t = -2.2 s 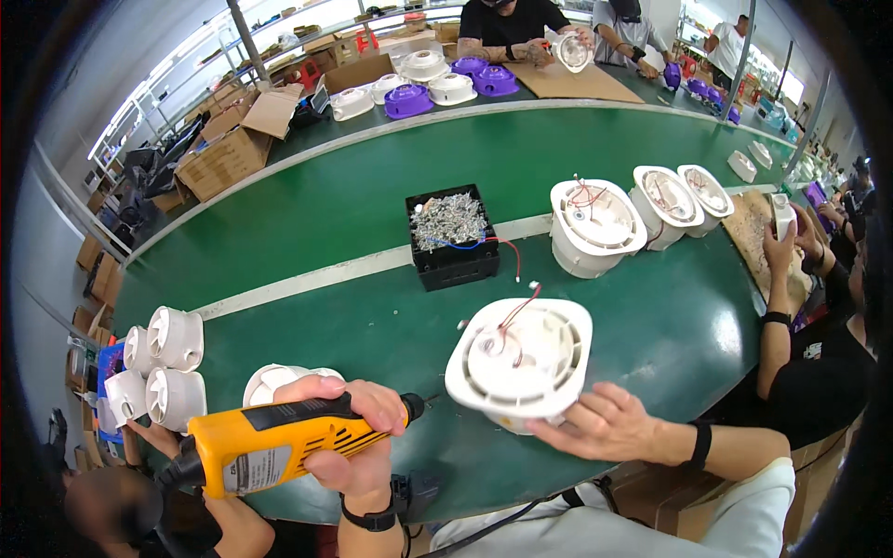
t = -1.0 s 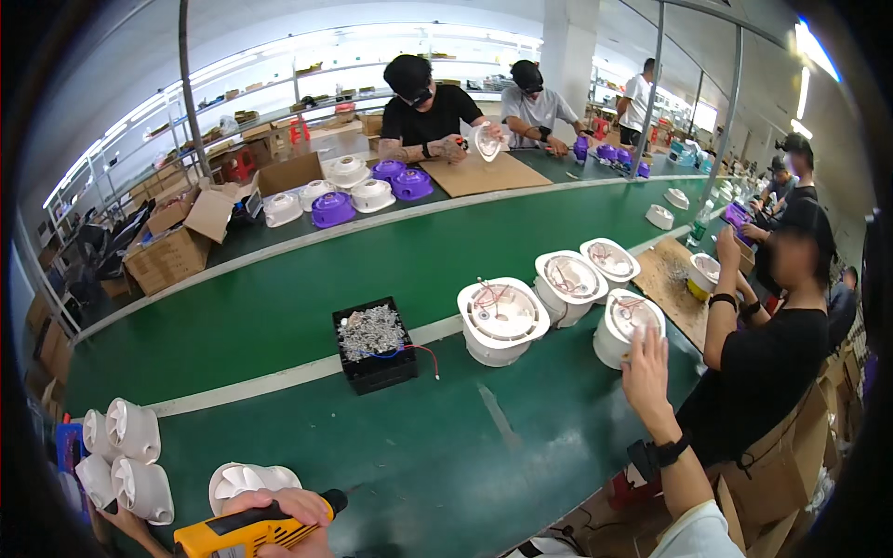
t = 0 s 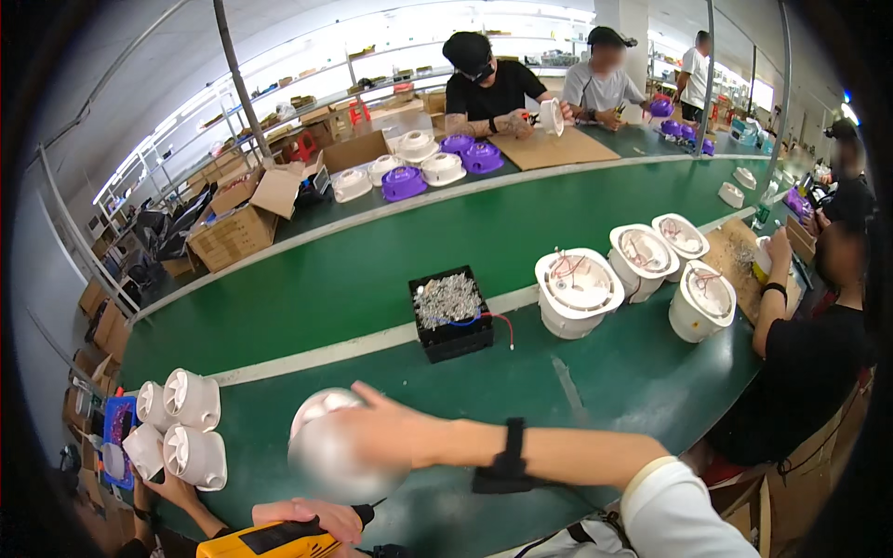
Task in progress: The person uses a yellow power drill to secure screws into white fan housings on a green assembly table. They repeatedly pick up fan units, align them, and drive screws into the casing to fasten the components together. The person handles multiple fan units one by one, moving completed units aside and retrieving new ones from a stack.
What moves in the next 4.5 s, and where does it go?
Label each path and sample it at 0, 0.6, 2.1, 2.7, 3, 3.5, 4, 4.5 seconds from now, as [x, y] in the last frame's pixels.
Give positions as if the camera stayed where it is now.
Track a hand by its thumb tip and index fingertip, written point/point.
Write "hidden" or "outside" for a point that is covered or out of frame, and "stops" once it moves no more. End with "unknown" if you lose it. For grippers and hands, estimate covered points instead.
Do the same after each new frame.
yellow power drill: [276, 540] [321, 489] [441, 468] [431, 435] [397, 454] [356, 465] [370, 463] [388, 432]
white fan housing with purple insert: [339, 439] [501, 421] [500, 409] [502, 410] [503, 409] [509, 401] [499, 409] [499, 408]
left hand: outside/[291, 504] [346, 522]/[363, 445] [464, 522]/[462, 429] [479, 476]/[466, 408] [427, 490]/[414, 411] [376, 500]/[382, 419] [384, 510]/[403, 418] [435, 468]/[433, 403]
right hand: [364, 470]/[355, 455] [527, 456]/[524, 436] [499, 411]/[495, 368] [498, 410]/[495, 371] [494, 413]/[496, 369] [499, 446]/[490, 373] [495, 445]/[480, 382] [495, 444]/[482, 388]

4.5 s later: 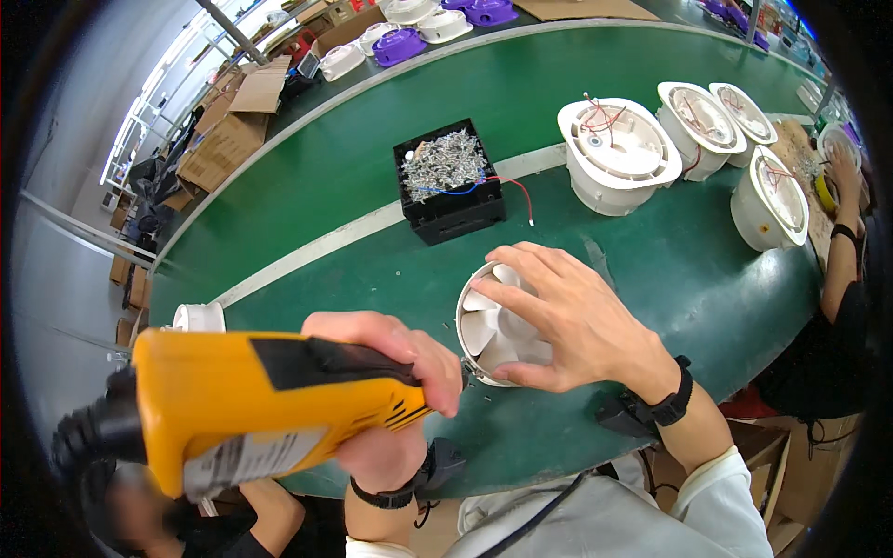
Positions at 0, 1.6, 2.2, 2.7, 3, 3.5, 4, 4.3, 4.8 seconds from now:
yellow power drill: [272, 402] [247, 440] [264, 425] [272, 425] [273, 416] [246, 401] [272, 437] [273, 437] [241, 473]
left hand: [327, 482]/[382, 330] [268, 506]/[301, 351] [283, 502]/[344, 345] [284, 496]/[344, 338] [346, 481]/[392, 335] [250, 445]/[301, 332] [289, 497]/[339, 362] [269, 506]/[335, 382] [260, 532]/[274, 400]
right hand: [508, 366]/[491, 285] [500, 377]/[488, 273] [542, 384]/[491, 299] [538, 386]/[492, 308] [536, 388]/[491, 310] [501, 384]/[508, 284] [507, 372]/[499, 279] [506, 374]/[499, 282] [535, 370]/[491, 290]

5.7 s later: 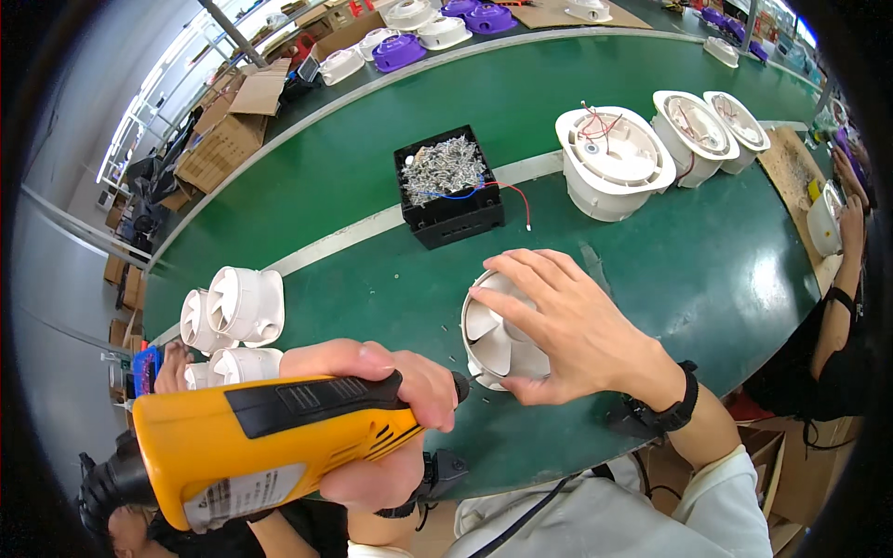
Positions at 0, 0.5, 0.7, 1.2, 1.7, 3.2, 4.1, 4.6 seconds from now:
yellow power drill: [279, 439] [294, 443] [303, 403] [266, 406] [262, 444] [454, 283] [326, 317] [259, 407]
white fan housing with purple insert: [512, 328] [516, 321] [520, 318] [518, 331] [516, 324] [514, 317] [499, 303] [648, 291]
left hand: [308, 520]/[357, 351] [331, 521]/[385, 343] [333, 493]/[389, 331] [331, 456]/[348, 309] [294, 506]/[327, 351] [469, 330]/[443, 290] [377, 320]/[335, 278] [286, 363]/[236, 329]
right hand: [518, 374]/[488, 293] [515, 379]/[487, 297] [516, 377]/[485, 299] [515, 378]/[486, 298] [541, 309]/[550, 255] [548, 251]/[541, 281] [525, 335]/[527, 243] [652, 332]/[679, 286]

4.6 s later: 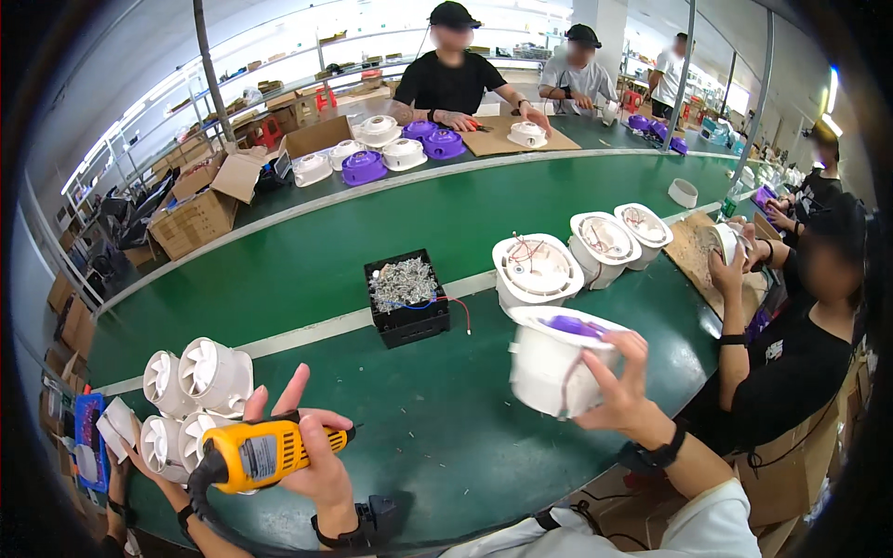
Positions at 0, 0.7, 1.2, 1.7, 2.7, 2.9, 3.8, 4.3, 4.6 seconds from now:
yellow power drill: [272, 451] [260, 493] outside outside [250, 494] [261, 465] [268, 470] [326, 441] [344, 430]
white fan housing with purple insert: [562, 361] [655, 317] stops
white fan housing: [216, 375] [216, 375] [216, 375] [245, 371] [483, 369] [519, 357] [459, 405] [458, 391] [454, 391]
white fan housing: [209, 438] [209, 438] [209, 438] [244, 457] [306, 423] stops
left hand: [303, 415]/[255, 385] [312, 453]/[267, 411] outside/[283, 536] outside/[233, 527] [295, 485]/[242, 429] [307, 452]/[268, 404] [332, 480]/[308, 405] [380, 503]/[331, 374] [356, 486]/[370, 378]
right hand: [573, 396]/[585, 355] [612, 379]/[612, 335] [233, 435]/[212, 405] [246, 416]/[247, 405] [478, 379]/[484, 362] [528, 370]/[536, 358] [469, 447]/[469, 427] [464, 385]/[459, 341] [465, 389]/[463, 345]

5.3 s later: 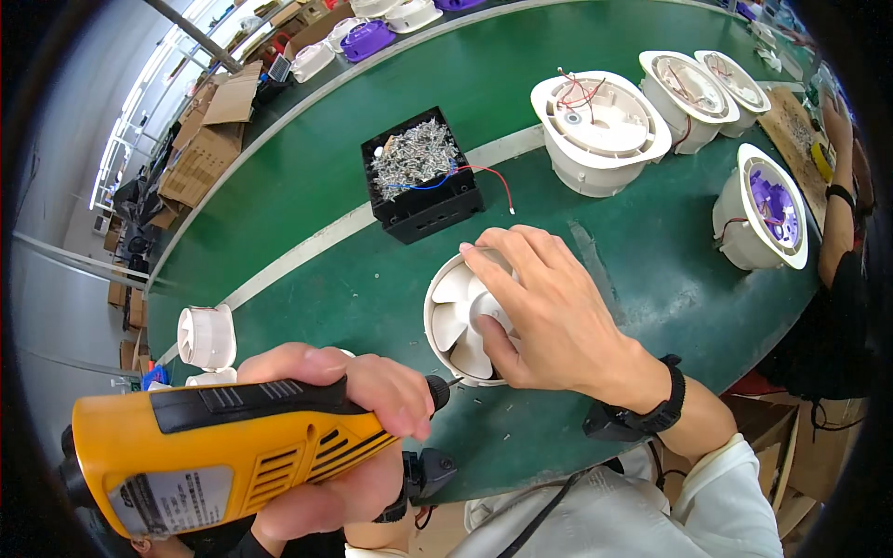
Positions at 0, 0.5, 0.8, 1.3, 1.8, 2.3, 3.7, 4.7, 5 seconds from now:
yellow power drill: [230, 449] [233, 446] [212, 436] [230, 483] [207, 485] [218, 467] [214, 439] [234, 456] [205, 469]
left hand: [250, 552]/[304, 345] [282, 555]/[334, 357] [227, 524]/[288, 331] [264, 549]/[266, 382] outside/[231, 397] [257, 549]/[283, 368] [207, 500]/[254, 356] [283, 545]/[339, 366] [218, 541]/[241, 369]
right hand: [498, 314]/[484, 249] [495, 318]/[481, 257] [497, 315]/[483, 252] [498, 319]/[476, 260] [506, 386]/[453, 283] [488, 342]/[463, 265] [518, 375]/[464, 277] [482, 362]/[461, 304] [484, 358]/[458, 302]

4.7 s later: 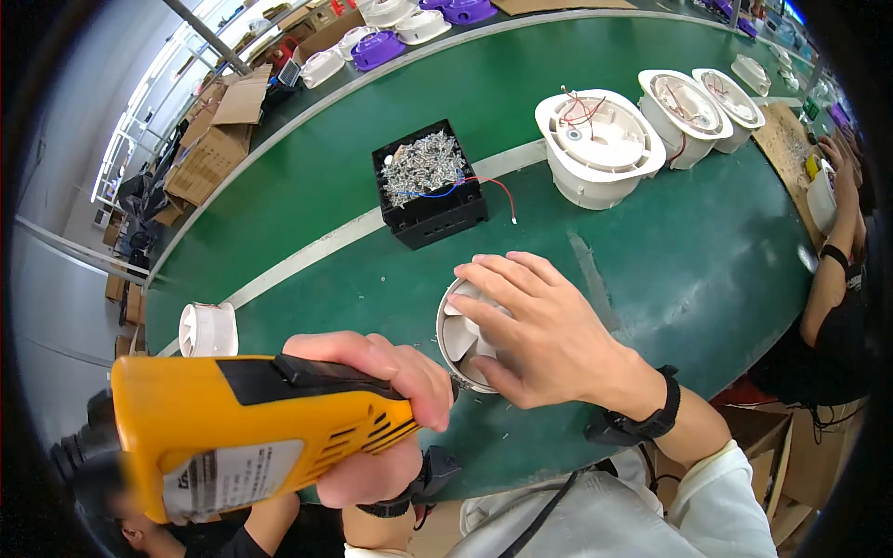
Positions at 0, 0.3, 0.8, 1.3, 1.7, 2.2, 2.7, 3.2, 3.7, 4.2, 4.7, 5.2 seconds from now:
yellow power drill: [258, 430] [223, 446] [229, 458] [240, 401] [252, 378] [208, 426] [227, 407] [228, 443] [238, 476] [445, 294] [446, 292] [437, 289]
white fan housing: [487, 331] [489, 327] [492, 322] [490, 324] [487, 327] [508, 316] [493, 327] [498, 335] [497, 331] [514, 327] [516, 327] [511, 334]
left hand: [302, 518]/[361, 350] [230, 520]/[266, 350] [244, 537]/[272, 370] [245, 491]/[310, 321] [278, 453]/[354, 301] [212, 493]/[258, 335] [229, 479]/[290, 320] [253, 537]/[301, 349] [278, 546]/[273, 364] [471, 336]/[431, 290] [463, 332]/[426, 286] [451, 329]/[418, 286]
right hand: [486, 359]/[468, 303] [488, 355]/[465, 301] [494, 371]/[477, 279] [500, 373]/[472, 291] [499, 377]/[466, 298] [493, 376]/[489, 279] [503, 382]/[478, 282] [523, 384]/[477, 300] [503, 381]/[484, 282] [563, 267]/[566, 295] [542, 277]/[549, 295] [526, 282]/[540, 293]

